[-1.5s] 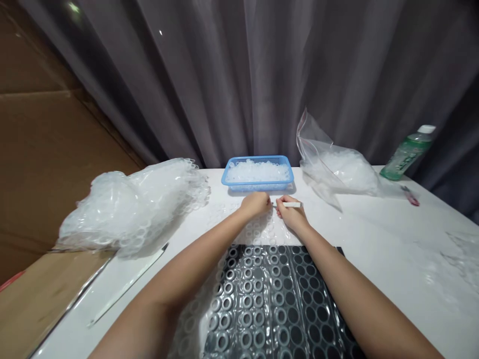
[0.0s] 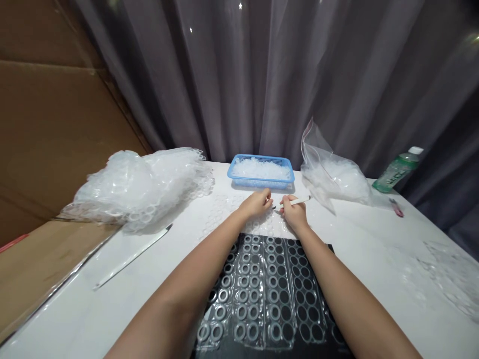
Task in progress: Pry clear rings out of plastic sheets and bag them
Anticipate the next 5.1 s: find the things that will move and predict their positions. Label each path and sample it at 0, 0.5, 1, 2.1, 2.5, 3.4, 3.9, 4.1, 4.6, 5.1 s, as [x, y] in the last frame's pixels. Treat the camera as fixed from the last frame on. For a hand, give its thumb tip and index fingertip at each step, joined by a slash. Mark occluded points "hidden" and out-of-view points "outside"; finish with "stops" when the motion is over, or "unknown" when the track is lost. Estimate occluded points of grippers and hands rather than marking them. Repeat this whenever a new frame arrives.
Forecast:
white pen-shaped craft knife: [295, 202] [290, 204] [293, 205] [296, 212] [291, 213] [291, 217] [294, 217] stops
left hand: [272, 201]/[269, 205] [269, 206]/[267, 210] [271, 212]/[269, 213] [271, 218]/[271, 219] [269, 214]/[268, 217] [269, 213]/[265, 220] [274, 235]/[272, 235] [273, 227]/[269, 232] [276, 240]/[273, 241] [274, 243]/[272, 246]
right hand: [284, 196]/[281, 204] [281, 198]/[279, 208] [283, 200]/[280, 210] [283, 207]/[280, 217] [280, 210]/[278, 220] [280, 214]/[280, 224] [281, 215]/[280, 227] [280, 216]/[281, 228] [281, 219]/[282, 232] [278, 221]/[281, 235]

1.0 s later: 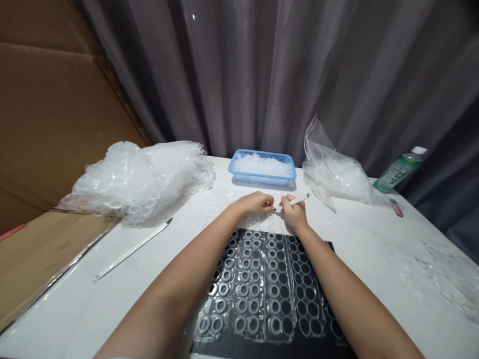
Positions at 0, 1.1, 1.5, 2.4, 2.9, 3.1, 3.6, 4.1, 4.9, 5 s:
white pen-shaped craft knife: [294, 201] [297, 209] [291, 210] [292, 213] [295, 214] [294, 213] [297, 215] stops
left hand: [272, 209]/[270, 209] [271, 214]/[271, 216] [270, 210]/[269, 213] [270, 209]/[266, 216] [274, 231]/[272, 231] [274, 223]/[269, 227] [276, 236]/[273, 236] [274, 239]/[272, 241] [274, 245]/[274, 246] [273, 245]/[274, 247]
right hand: [284, 196]/[280, 206] [284, 203]/[280, 213] [280, 206]/[278, 216] [281, 210]/[280, 221] [282, 211]/[280, 223] [281, 212]/[282, 224] [282, 215]/[282, 228] [279, 217]/[282, 231] [279, 221]/[281, 234] [278, 221]/[280, 235]

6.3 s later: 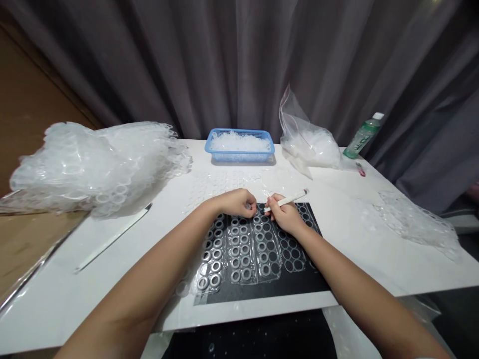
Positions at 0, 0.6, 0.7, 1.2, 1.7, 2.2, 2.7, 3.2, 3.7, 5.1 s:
white pen-shaped craft knife: [288, 200] [284, 203] [283, 204] [294, 202] [296, 210] [296, 208] [294, 209] [297, 201] [288, 208] [287, 209]
handful of clear rings: hidden hidden hidden [243, 190] [245, 194] [248, 198] [249, 199] hidden hidden hidden
left hand: [251, 215]/[253, 217] [253, 215]/[253, 217] [254, 212]/[253, 214] [253, 196]/[250, 197] [256, 205]/[256, 204] [260, 210]/[258, 210] [260, 210]/[260, 211] [258, 206]/[251, 208] [257, 221]/[260, 221] [262, 229]/[259, 229]
right hand: [269, 198]/[267, 208] [265, 203]/[266, 212] [264, 204]/[266, 213] [273, 197]/[270, 206] [265, 204]/[276, 204] [265, 206]/[276, 202] [268, 205]/[276, 202] [273, 197]/[269, 213] [266, 206]/[274, 219] [267, 220]/[275, 222]

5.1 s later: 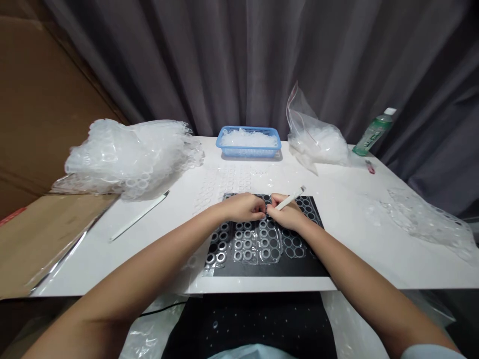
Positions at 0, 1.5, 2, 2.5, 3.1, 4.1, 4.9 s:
white pen-shaped craft knife: [289, 199] [289, 204] [289, 203] [290, 203] [299, 215] [308, 219] [297, 222]
left hand: [264, 216]/[262, 217] [264, 228]/[257, 228] [262, 229]/[261, 228] [251, 226]/[249, 226] [259, 236]/[264, 231] [242, 232]/[240, 230] [262, 249]/[260, 246]
right hand: [269, 209]/[277, 211] [272, 217]/[279, 216] [271, 218]/[278, 218] [269, 214]/[279, 214] [272, 223]/[283, 226] [275, 223]/[288, 227] [273, 232]/[284, 234]

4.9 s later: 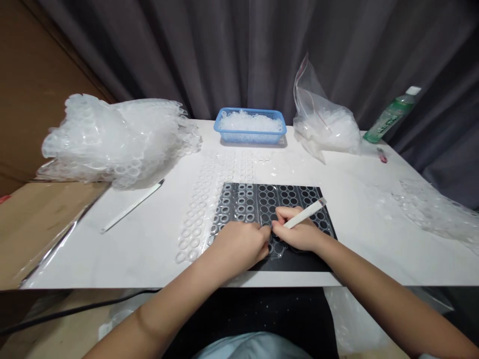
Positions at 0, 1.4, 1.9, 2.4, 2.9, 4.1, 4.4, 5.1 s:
white pen-shaped craft knife: [302, 215] [308, 247] [312, 231] [324, 210] [324, 212] [307, 224] [303, 228] [303, 231]
handful of clear rings: hidden [254, 249] [252, 245] [250, 241] [249, 237] hidden hidden [237, 253]
left hand: [264, 242]/[262, 239] [254, 249]/[260, 242] [255, 259]/[260, 257] [253, 248]/[253, 250] [259, 241]/[249, 240] [267, 250]/[265, 249] [270, 251]/[267, 248] [251, 247]/[253, 248]
right hand: [276, 225]/[287, 227] [269, 239]/[277, 236] [274, 228]/[287, 222] [281, 202]/[291, 205] [284, 201]/[291, 205] [274, 237]/[288, 240] stops

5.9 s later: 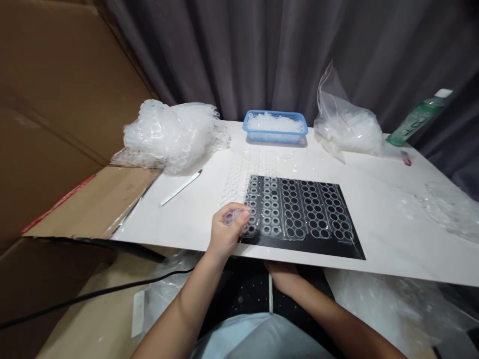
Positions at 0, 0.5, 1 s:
white pen-shaped craft knife: [271, 295] [326, 282] [306, 134]
handful of clear rings: [233, 216] [222, 166] [261, 114]
left hand: [248, 212]/[247, 211] [237, 156]/[234, 160] [271, 114]/[267, 115]
right hand: [268, 261]/[258, 251] [292, 294]/[307, 281] [297, 126]/[304, 125]

